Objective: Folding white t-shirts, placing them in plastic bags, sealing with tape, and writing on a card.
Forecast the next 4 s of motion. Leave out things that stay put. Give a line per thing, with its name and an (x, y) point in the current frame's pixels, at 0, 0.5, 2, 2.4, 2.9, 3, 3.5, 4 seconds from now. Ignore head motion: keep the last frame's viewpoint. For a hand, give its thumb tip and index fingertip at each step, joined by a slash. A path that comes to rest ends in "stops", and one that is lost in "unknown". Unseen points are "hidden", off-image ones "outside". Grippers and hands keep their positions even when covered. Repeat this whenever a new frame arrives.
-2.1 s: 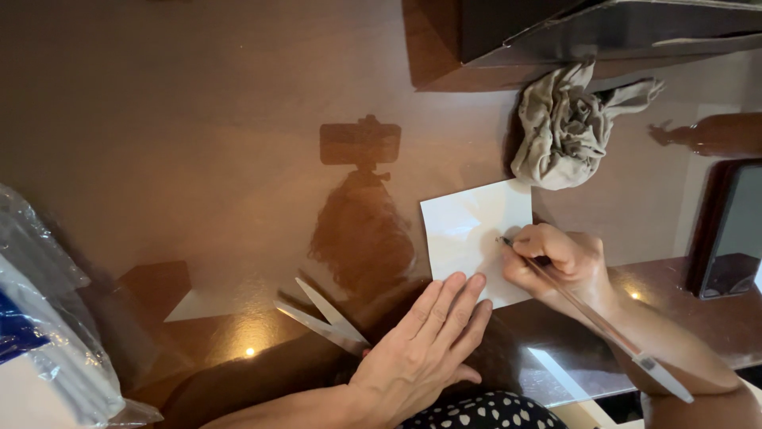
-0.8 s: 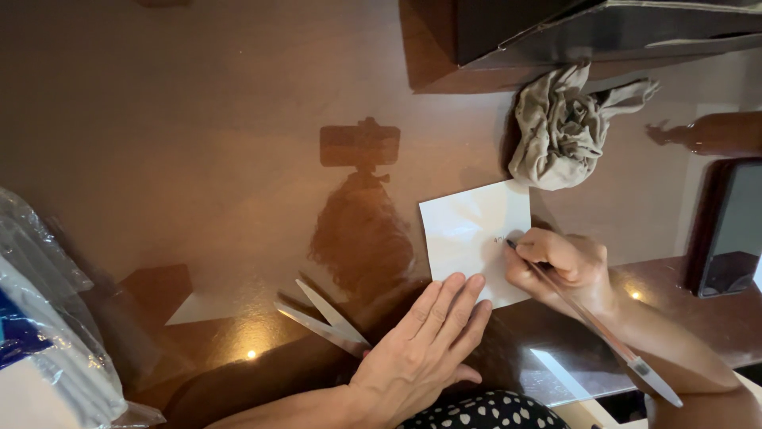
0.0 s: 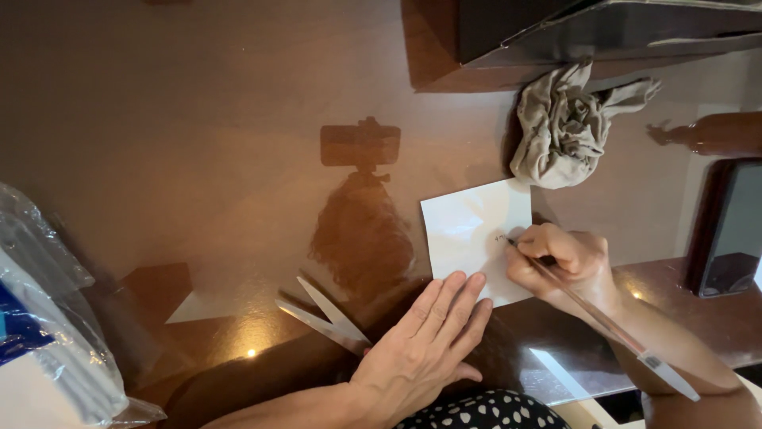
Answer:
ballpoint pen: (600, 318) (601, 318) (660, 320) (660, 320) (660, 320) hidden hidden hidden
white paper card: (477, 242) (477, 242) (507, 380) outside (521, 356) (502, 283) hidden hidden
white t-shirt in plastic bag with blue logo: (42, 336) (42, 336) (42, 336) (42, 336) (42, 336) (42, 336) (42, 336) outside
left hand: (484, 377)/(488, 299) (485, 376)/(489, 298) outside/(517, 369) outside (512, 371)/(519, 335) (489, 335)/(470, 272) outside outside
right hand: (510, 247)/(529, 256) (508, 248)/(531, 256) outside outside outside (522, 369)/(534, 375) outside outside

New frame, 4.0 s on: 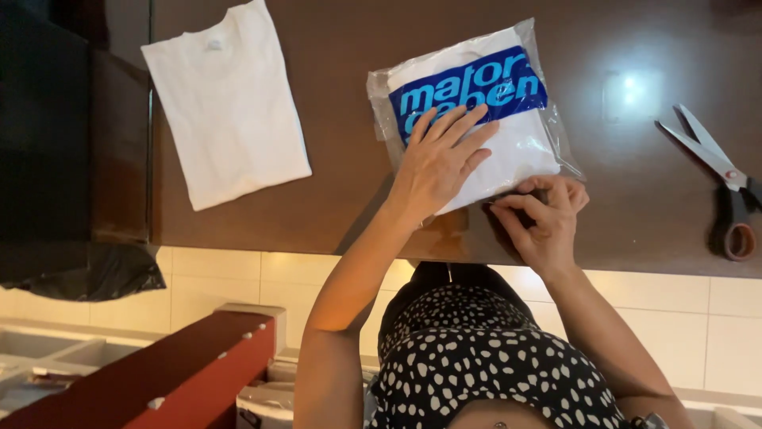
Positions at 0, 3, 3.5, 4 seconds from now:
white t-shirt in plastic bag with blue logo: (473, 123) hidden hidden outside
left hand: (490, 150)/(499, 124) outside outside outside

